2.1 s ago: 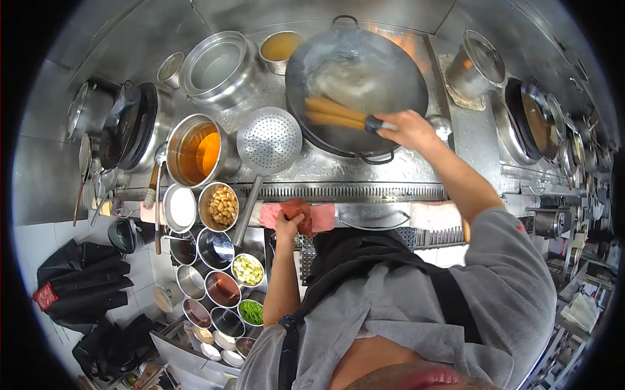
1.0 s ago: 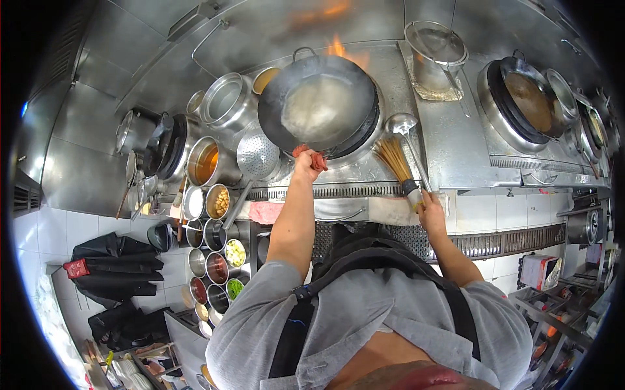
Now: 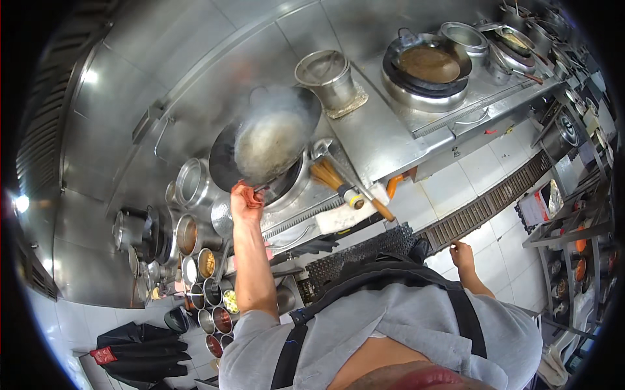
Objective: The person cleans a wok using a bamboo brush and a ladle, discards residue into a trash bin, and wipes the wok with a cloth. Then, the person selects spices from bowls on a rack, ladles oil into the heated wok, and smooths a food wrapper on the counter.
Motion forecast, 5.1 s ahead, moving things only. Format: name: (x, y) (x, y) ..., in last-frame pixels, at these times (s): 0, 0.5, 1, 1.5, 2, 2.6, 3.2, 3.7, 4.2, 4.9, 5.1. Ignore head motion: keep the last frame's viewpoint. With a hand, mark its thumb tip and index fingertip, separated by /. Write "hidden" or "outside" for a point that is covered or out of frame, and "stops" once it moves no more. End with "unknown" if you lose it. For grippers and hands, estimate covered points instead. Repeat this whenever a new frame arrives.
black two-handled wok: (266, 138) (351, 59) (431, 55) (471, 44) (477, 27) (353, 22) (251, 173) (249, 168) (250, 163) (234, 177) (231, 173)
red cloth: (250, 194) (324, 100) (417, 72) (472, 65) (476, 76) (341, 60) (249, 214) (254, 210) (259, 203) (217, 222) (206, 213)
left hand: (246, 186)/(240, 186) (316, 88)/(332, 88) (416, 63)/(416, 66) (469, 58)/(480, 61) (478, 69)/(491, 78) (339, 51)/(347, 48) (244, 205)/(243, 201) (254, 204)/(259, 206) (259, 196)/(261, 201) (220, 224)/(219, 220) (210, 221)/(205, 216)
right hand: (452, 248)/(453, 242) (485, 231)/(486, 225) (492, 257)/(493, 254) (491, 276)/(494, 275) (479, 302)/(480, 303) (481, 262)/(481, 261) (464, 214)/(464, 212) (395, 201)/(399, 198) (402, 214)/(404, 212) (426, 238)/(429, 238) (416, 224)/(419, 223)

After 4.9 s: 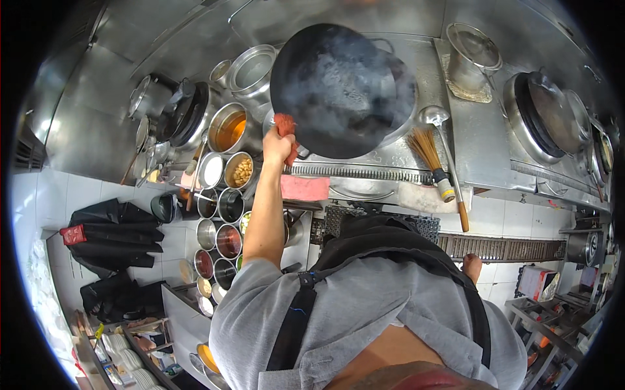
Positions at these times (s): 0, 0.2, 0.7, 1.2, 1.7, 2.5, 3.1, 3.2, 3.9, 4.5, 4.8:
black two-handled wok: (337, 91) (344, 87) (350, 90) (354, 83) (354, 84) (354, 84) (356, 88) (354, 89) (361, 83) stops
red cloth: (287, 133) (284, 118) (290, 115) (343, 133) (338, 133) (334, 138) (347, 133) (341, 134) (299, 171) (300, 180) (301, 183)
left hand: (291, 137)/(289, 130) (286, 130)/(281, 120) (295, 118)/(294, 116) (347, 127)/(349, 129) (333, 121)/(340, 127) (327, 121)/(336, 128) (350, 124)/(352, 127) (345, 127)/(348, 129) (313, 169)/(304, 169) (310, 185)/(295, 179) (270, 178)/(254, 175)
right hand: (466, 256)/(467, 257) (469, 241)/(470, 241) (462, 266)/(461, 268) (469, 239)/(471, 237) (471, 250)/(471, 251) (470, 232)/(472, 233) (461, 271)/(462, 272) (464, 257)/(465, 258) (466, 251)/(469, 249) (451, 191)/(456, 180) (445, 197)/(449, 173)

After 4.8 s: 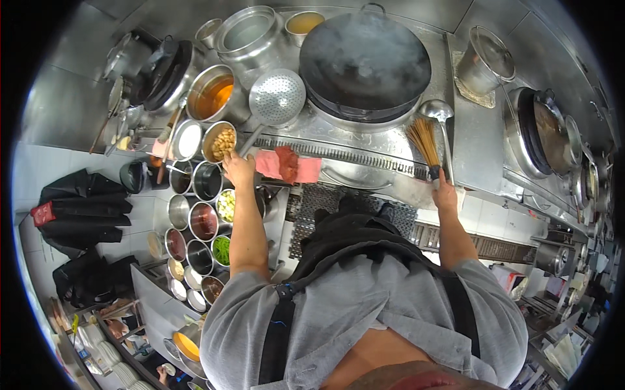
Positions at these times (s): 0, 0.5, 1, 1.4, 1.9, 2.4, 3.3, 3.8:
left hand: (251, 155)/(234, 151) (279, 140)/(270, 126) (357, 114)/(345, 106) (355, 92)/(337, 88) (366, 112)/(350, 107) (406, 161)/(397, 150) (444, 238)/(445, 228) (439, 209)/(441, 199)
right hand: (436, 191)/(443, 168) (421, 196)/(437, 178) (433, 271)/(433, 270) (393, 311)/(393, 308) (409, 341)/(415, 342) (403, 353)/(408, 355) (401, 353)/(406, 350) (390, 351)/(392, 349)

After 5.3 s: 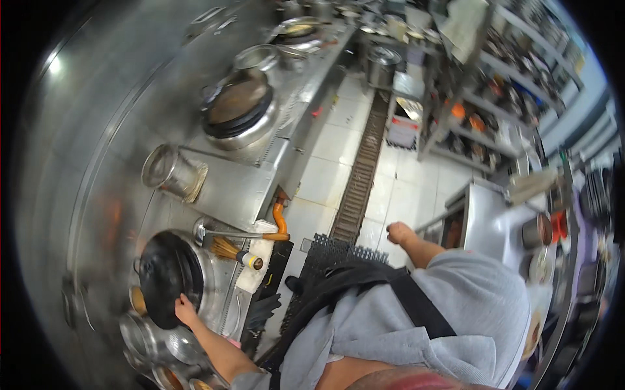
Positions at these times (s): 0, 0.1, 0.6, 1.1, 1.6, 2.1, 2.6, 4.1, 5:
pinch of chopped red chilies: hidden hidden hidden hidden hidden hidden hidden (541, 79) (531, 92)
left hand: (181, 294)/(182, 299) (182, 300)/(181, 304) (174, 243)/(170, 242) (303, 156)/(304, 150) (399, 120)/(400, 114) (443, 88)/(444, 83) (495, 83)/(497, 83) (518, 58)/(517, 58) (530, 87)/(532, 93)
right hand: (391, 236)/(390, 234) (396, 238)/(394, 237) (400, 275)/(401, 274) (389, 269)/(391, 264) (441, 239)/(443, 235) (527, 211)/(532, 212) (536, 217)/(542, 223) (535, 83)/(538, 76) (539, 145)/(540, 147)

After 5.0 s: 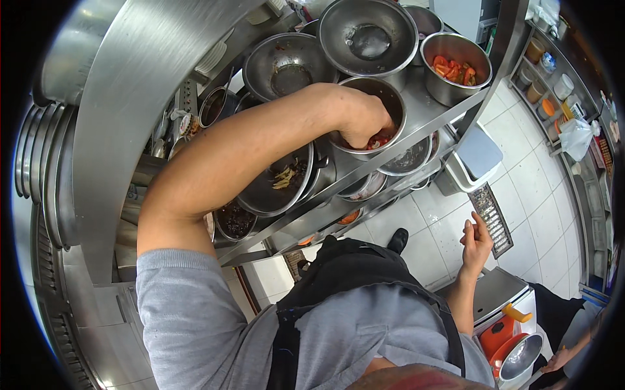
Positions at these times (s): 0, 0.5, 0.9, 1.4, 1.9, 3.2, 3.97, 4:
pinch of chopped red chilies: (379, 137) (365, 109) (364, 94) (456, 328) (349, 362) hidden hidden hidden
left hand: (363, 145)/(383, 137) (353, 123)/(359, 121) (361, 113)/(365, 107) (431, 338)/(438, 340) (342, 366)/(343, 368) (443, 369)/(443, 364) outside/(351, 386) outside
right hand: (468, 222)/(472, 213) (455, 217)/(458, 209) (439, 252)/(446, 243) (356, 328)/(365, 325) (317, 378)/(324, 378) (292, 379)/(293, 376) outside outside

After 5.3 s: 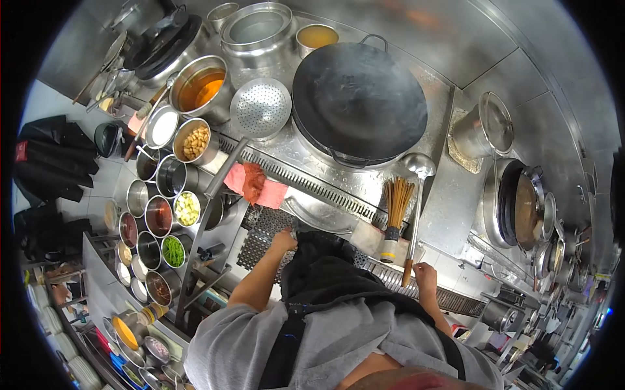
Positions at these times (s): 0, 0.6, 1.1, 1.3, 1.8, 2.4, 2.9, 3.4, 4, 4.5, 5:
steel ladle with wooden handle: (417, 216) (436, 215) (521, 237) (519, 236) (521, 162) (511, 159) (519, 164) (527, 167) (518, 160) (420, 105) (472, 56)
wire mesh strainer: (497, 123) (497, 123) (500, 128) (498, 125) (401, 47) (241, 81) (230, 98) (231, 107) (242, 98) (226, 114) (233, 121)
left hand: (296, 236)/(291, 232) (352, 187)/(353, 158) (505, 172)/(501, 177) (489, 173)/(489, 176) (362, 194)/(365, 178) (271, 230)/(272, 221) (268, 228)/(270, 227) (259, 217)/(260, 219) (262, 208)/(264, 210) (252, 225)/(255, 224) (258, 237)/(260, 229)
right hand: (415, 265)/(417, 266) (419, 268)/(418, 266) (475, 287)/(483, 276) (478, 285)/(485, 276) (534, 203)/(532, 190) (532, 165)/(532, 163) (539, 180)/(541, 181) (556, 206)/(557, 201) (558, 223)/(561, 207) (479, 136)/(477, 124) (522, 95)/(515, 84)

